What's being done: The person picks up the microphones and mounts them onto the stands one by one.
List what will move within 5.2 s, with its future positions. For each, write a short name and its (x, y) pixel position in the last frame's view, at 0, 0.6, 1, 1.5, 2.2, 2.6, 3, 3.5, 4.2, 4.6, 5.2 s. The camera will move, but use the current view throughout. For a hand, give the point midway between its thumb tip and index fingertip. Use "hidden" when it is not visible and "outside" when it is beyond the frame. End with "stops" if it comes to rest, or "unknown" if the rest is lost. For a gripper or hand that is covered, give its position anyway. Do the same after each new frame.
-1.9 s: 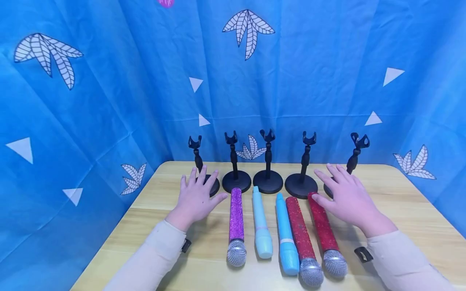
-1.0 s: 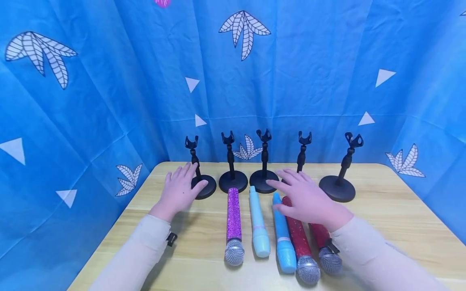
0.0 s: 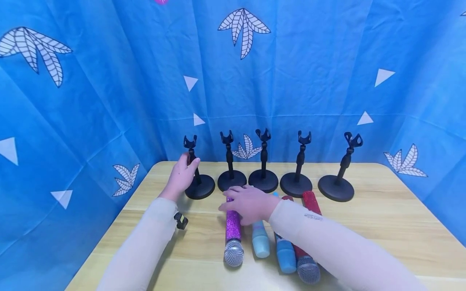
purple glitter microphone: (233, 227) (233, 228) (231, 226) (227, 201) (237, 164) (247, 157) (252, 160) (245, 166) (235, 171) (235, 167) (236, 153)
black microphone stand: (195, 167) (195, 167) (195, 171) (197, 175) (210, 189) (219, 195) (225, 201) (231, 207) stops
left hand: (192, 156) (193, 158) (193, 161) (196, 167) (212, 181) (221, 188) (228, 193) (234, 198) stops
right hand: (227, 217) (228, 217) (227, 214) (224, 197) (229, 171) (234, 165) (238, 158) (228, 161) (221, 169) stops

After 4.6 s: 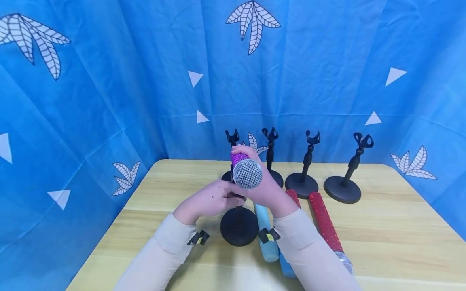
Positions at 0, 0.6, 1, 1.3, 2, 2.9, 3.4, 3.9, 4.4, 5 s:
purple glitter microphone: (244, 167) (244, 152) (243, 163) (244, 170) (243, 182) (243, 188) stops
black microphone stand: (239, 211) (240, 210) (240, 210) (240, 211) (239, 220) (239, 231) (239, 233) (239, 233) (238, 233) (236, 230)
right hand: (228, 169) (228, 170) (225, 174) (226, 170) (230, 173) (230, 180) (229, 179) (232, 178) (246, 183) (243, 238)

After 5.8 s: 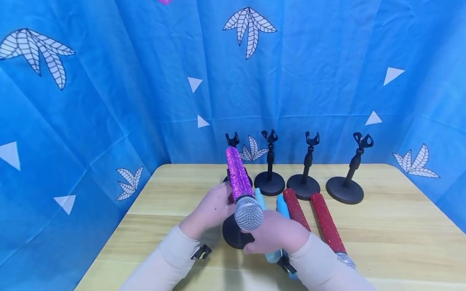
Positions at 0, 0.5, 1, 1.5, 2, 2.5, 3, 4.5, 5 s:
purple glitter microphone: (243, 188) (244, 188) (242, 188) (239, 189) (228, 188) (230, 189) (233, 191) (237, 193) (237, 193)
black microphone stand: (235, 232) (236, 232) (236, 232) (236, 237) (239, 217) (239, 218) (239, 233) (234, 241) (234, 241)

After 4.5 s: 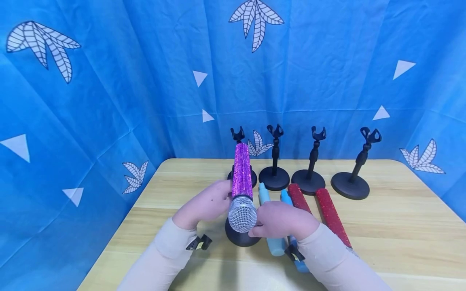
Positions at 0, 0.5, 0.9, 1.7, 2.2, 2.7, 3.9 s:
purple glitter microphone: (242, 188) (243, 188) (242, 187) (243, 187) (245, 185) (244, 185) (249, 169)
black microphone stand: (240, 235) (240, 235) (239, 235) (239, 234) (240, 232) (242, 231) (244, 214)
left hand: (240, 196) (240, 196) (240, 193) (241, 190) (243, 187) (244, 187) (241, 177)
right hand: (254, 236) (253, 236) (254, 236) (252, 236) (250, 235) (251, 225) (241, 194)

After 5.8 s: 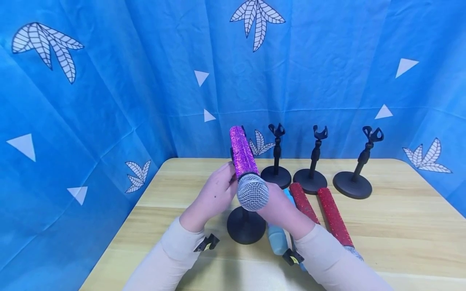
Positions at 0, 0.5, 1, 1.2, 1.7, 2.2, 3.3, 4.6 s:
purple glitter microphone: (247, 168) (246, 168) (246, 168) (246, 168) (242, 169) (243, 170) (237, 168) (190, 127)
black microphone stand: (246, 216) (246, 216) (244, 216) (245, 216) (246, 218) (247, 218) (241, 218) (201, 163)
left hand: (239, 173) (238, 174) (238, 174) (238, 174) (243, 173) (241, 177) (232, 247) (200, 196)

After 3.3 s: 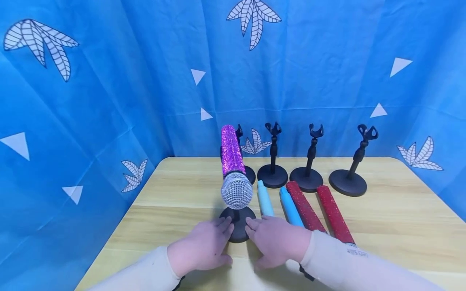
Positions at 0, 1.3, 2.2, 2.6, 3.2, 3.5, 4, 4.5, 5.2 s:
purple glitter microphone: (234, 167) (186, 126) stops
black microphone stand: (237, 216) (198, 161) stops
pale turquoise microphone: (266, 205) (266, 205) (266, 205) (274, 222) (270, 211) (271, 194) (273, 169) (276, 134) (273, 135)
black microphone stand: (240, 145) (240, 145) (240, 145) (242, 157) (244, 159) (246, 166) (251, 183) (255, 184) (257, 185)
left hand: (229, 245) (197, 195) (216, 171) (232, 149) (235, 152) (236, 158) (247, 174) (256, 184) (259, 187)
right hand: (247, 250) (205, 193) (233, 192) (261, 203) (258, 201) (257, 186) (259, 173) (262, 160) (259, 151)

